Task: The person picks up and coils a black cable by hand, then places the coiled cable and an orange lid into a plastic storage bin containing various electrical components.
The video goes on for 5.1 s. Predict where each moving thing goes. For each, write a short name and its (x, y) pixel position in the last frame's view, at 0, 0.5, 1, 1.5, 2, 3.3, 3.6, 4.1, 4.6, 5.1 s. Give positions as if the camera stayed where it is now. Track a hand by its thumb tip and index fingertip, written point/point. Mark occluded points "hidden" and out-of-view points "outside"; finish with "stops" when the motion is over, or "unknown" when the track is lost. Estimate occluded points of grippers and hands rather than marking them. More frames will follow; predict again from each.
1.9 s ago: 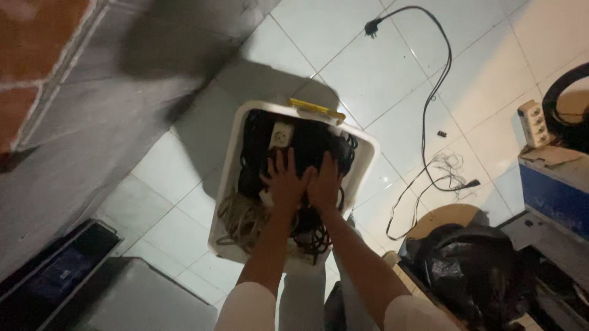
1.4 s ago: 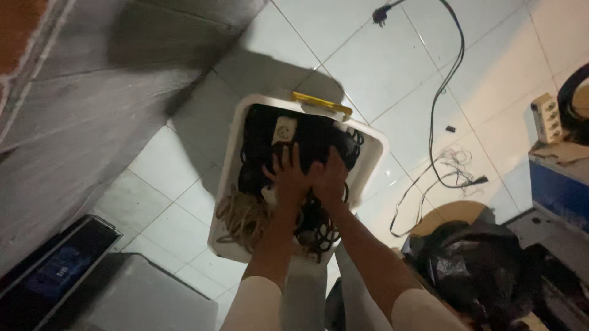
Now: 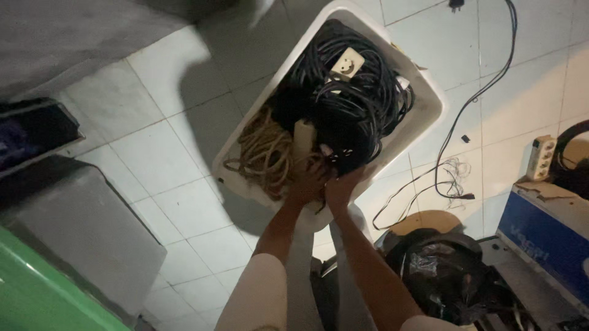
left hand: (326, 188)/(331, 170) (310, 176)/(306, 167) (273, 156)/(263, 152) (267, 150)/(254, 147) (267, 150)/(251, 147) (324, 185)/(320, 179) (319, 190)/(315, 187) (316, 199)/(302, 177) outside unknown
right hand: (334, 170)/(363, 161) (307, 164)/(316, 148) (252, 167)/(254, 120) (250, 162)/(258, 113) (256, 149)/(268, 108) (319, 190)/(317, 172) (319, 186)/(319, 177) (327, 202)/(334, 169) unknown

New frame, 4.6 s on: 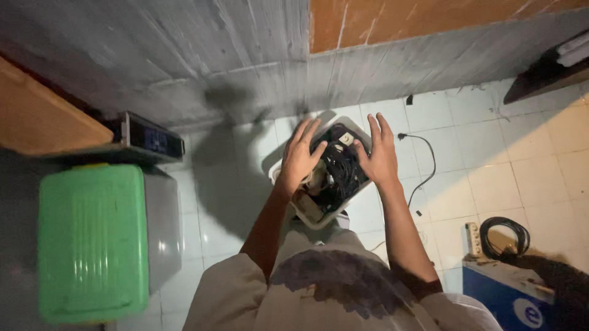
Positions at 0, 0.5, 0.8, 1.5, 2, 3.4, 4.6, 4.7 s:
left hand: (325, 143)/(317, 119) (329, 129)/(327, 99) (360, 137)/(366, 106) (446, 246)/(471, 226) (469, 233)/(493, 218) (469, 198)/(488, 189) (385, 212)/(392, 207) (385, 212)/(391, 206)
right hand: (355, 142)/(370, 115) (362, 142)/(390, 116) (400, 163)/(435, 144) (472, 280)/(514, 285) (497, 265)/(532, 271) (492, 214)/(513, 217) (387, 217)/(394, 216) (382, 217)/(389, 215)

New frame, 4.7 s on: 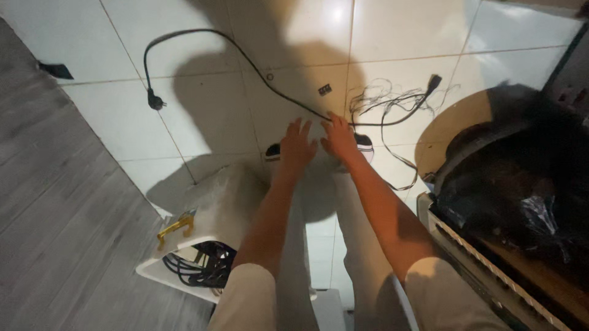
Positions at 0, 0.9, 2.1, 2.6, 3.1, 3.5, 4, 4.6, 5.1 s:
black power cable with plug: (274, 90) (325, 177) outside hidden outside outside outside outside hidden
left hand: (315, 140)/(307, 120) (309, 164)/(311, 151) outside unknown
right hand: (323, 140)/(323, 121) (334, 215)/(348, 224) unknown

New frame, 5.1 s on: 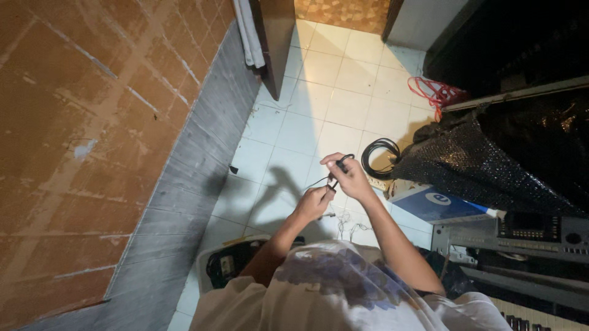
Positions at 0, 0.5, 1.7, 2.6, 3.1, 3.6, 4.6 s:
black power cable with plug: (338, 173) (335, 181) (334, 188) (330, 203) (344, 188) (341, 185) (350, 179)
right hand: (329, 163)/(324, 164) (331, 185)/(333, 191) (343, 173)/(329, 183) (332, 195)/(331, 212) (357, 185)/(334, 183) (330, 193)/(335, 189) (335, 190)/(340, 177)

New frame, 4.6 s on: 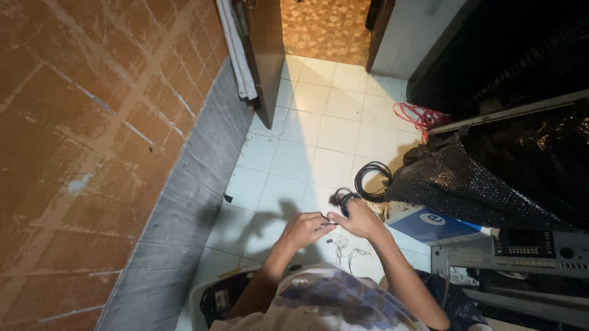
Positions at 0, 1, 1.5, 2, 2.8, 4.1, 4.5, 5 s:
black power cable with plug: (344, 203) (344, 205) (336, 212) (333, 225) (323, 224) (322, 228) (342, 253) (298, 305)
left hand: (333, 227)/(326, 226) (328, 220)/(328, 224) (327, 220)/(331, 221) (332, 226)/(323, 210) (327, 231)/(326, 223) (311, 222)/(315, 219) (330, 252)/(332, 245) (286, 316)/(284, 307)
right hand: (330, 215)/(334, 202) (352, 206)/(331, 190) (323, 228)/(322, 208) (324, 241)/(327, 239) (317, 241)/(319, 239) (325, 230)/(328, 227) (346, 256)/(347, 251) (300, 306)/(298, 297)

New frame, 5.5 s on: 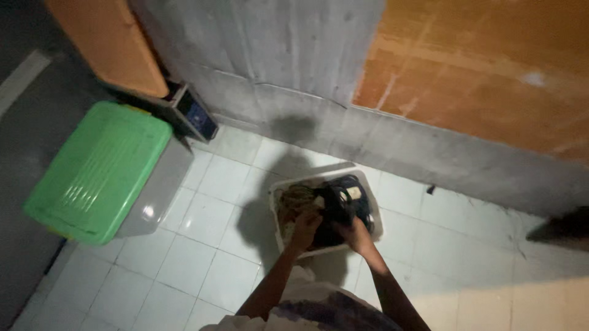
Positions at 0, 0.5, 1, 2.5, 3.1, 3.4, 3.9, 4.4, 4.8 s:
black power cable with plug: (335, 215) (323, 200) (331, 205) (331, 208) (334, 206) hidden hidden hidden hidden
left hand: (321, 218)/(321, 209) (305, 201)/(306, 192) (320, 207)/(317, 200) (328, 211)/(317, 193) (333, 217)/(329, 200) (335, 216)/(330, 204) (338, 209)/(332, 194) (355, 175)/(352, 153) (380, 188)/(382, 165)
right hand: (335, 226)/(336, 217) (320, 205)/(319, 200) (329, 210)/(329, 206) (332, 206)/(341, 196) (333, 209)/(340, 196) (337, 210)/(346, 196) (349, 203)/(358, 184) (379, 178)/(395, 156) (408, 195)/(430, 178)

